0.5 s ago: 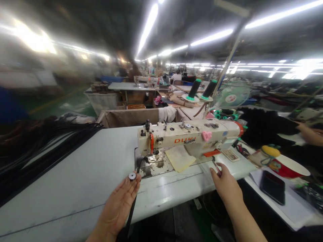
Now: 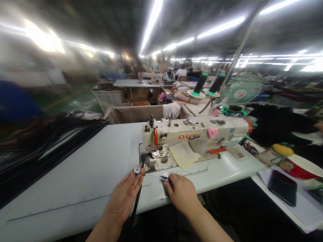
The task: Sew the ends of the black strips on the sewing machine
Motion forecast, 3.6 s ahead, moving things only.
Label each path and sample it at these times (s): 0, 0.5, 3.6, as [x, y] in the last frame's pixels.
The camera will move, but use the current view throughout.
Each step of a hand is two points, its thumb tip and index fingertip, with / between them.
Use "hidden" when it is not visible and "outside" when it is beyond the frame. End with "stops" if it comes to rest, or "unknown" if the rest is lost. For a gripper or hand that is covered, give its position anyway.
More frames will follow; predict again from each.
small silver bobbin: [137, 171] [136, 176] outside
left hand: [135, 174]/[138, 168] [135, 177]/[137, 171] outside
right hand: [168, 181]/[169, 183] [164, 177]/[166, 180] [156, 235]/outside

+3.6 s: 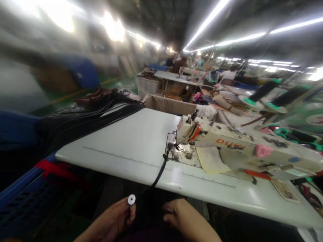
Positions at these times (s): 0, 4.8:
left hand: [133, 200]/[133, 208] [151, 175]/[155, 172]
right hand: [168, 215]/[164, 218] [156, 172]/[155, 176]

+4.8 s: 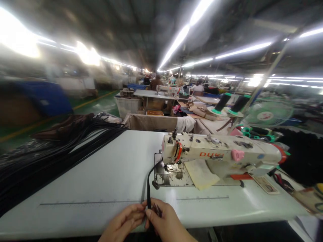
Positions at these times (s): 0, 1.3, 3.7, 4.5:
thread snips: hidden hidden [266, 170] [171, 171]
long black strip: [149, 198] [152, 173] [136, 172] [136, 170]
left hand: [139, 215]/[144, 207] [154, 171]/[154, 173] [138, 169]/[137, 173] [139, 169]/[137, 170]

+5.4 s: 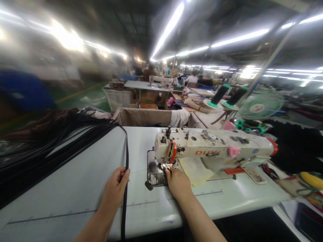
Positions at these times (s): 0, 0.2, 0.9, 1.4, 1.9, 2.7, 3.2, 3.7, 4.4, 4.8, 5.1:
thread snips: [166, 169] [167, 169] [164, 176] hidden hidden [144, 190] [145, 191] [147, 193] [145, 196] [145, 200] [145, 201]
long black strip: [127, 172] [127, 172] [127, 173] [129, 175] [134, 181] [136, 191] [136, 193] [133, 196] [134, 200] stops
left hand: [130, 170]/[128, 171] [130, 170]/[129, 171] [130, 171]/[129, 172] [131, 176]/[131, 169] [137, 186]/[136, 177] [139, 198]/[138, 184] [139, 201]/[139, 188] [135, 200]/[136, 190] [139, 205]/[141, 194] [139, 209]/[143, 192] [139, 210]/[143, 193]
right hand: [168, 169]/[170, 171] [169, 168]/[172, 169] [165, 177]/[167, 179] [161, 175]/[162, 177] [157, 187]/[156, 189] [146, 190]/[147, 200] [147, 192]/[148, 201] [144, 195]/[149, 201] [145, 198]/[147, 201] [145, 202]/[147, 205] [145, 203]/[147, 207]

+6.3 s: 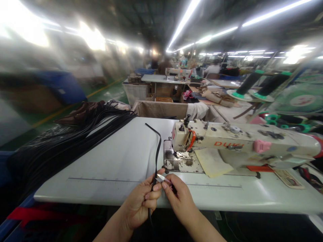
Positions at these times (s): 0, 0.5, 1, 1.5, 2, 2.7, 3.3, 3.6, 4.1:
thread snips: [165, 179] [168, 173] [163, 180] [171, 174] [174, 195] [186, 186] [186, 183] [185, 182] hidden
long black strip: [154, 179] [154, 179] [155, 181] [154, 180] [164, 173] [176, 170] stops
left hand: [158, 186]/[161, 171] [157, 185]/[160, 170] [159, 187]/[163, 175] [157, 182]/[161, 176] [166, 165]/[166, 164] [162, 171]/[154, 155] [167, 171]/[164, 157] [174, 175]/[172, 156] [174, 172]/[172, 156]
right hand: [163, 181]/[164, 186] [171, 173]/[171, 183] [163, 181]/[164, 188] [171, 177]/[176, 185] [165, 191]/[167, 197] [179, 181]/[176, 183] [181, 179]/[177, 172] [181, 179]/[178, 166] [179, 176]/[177, 166]

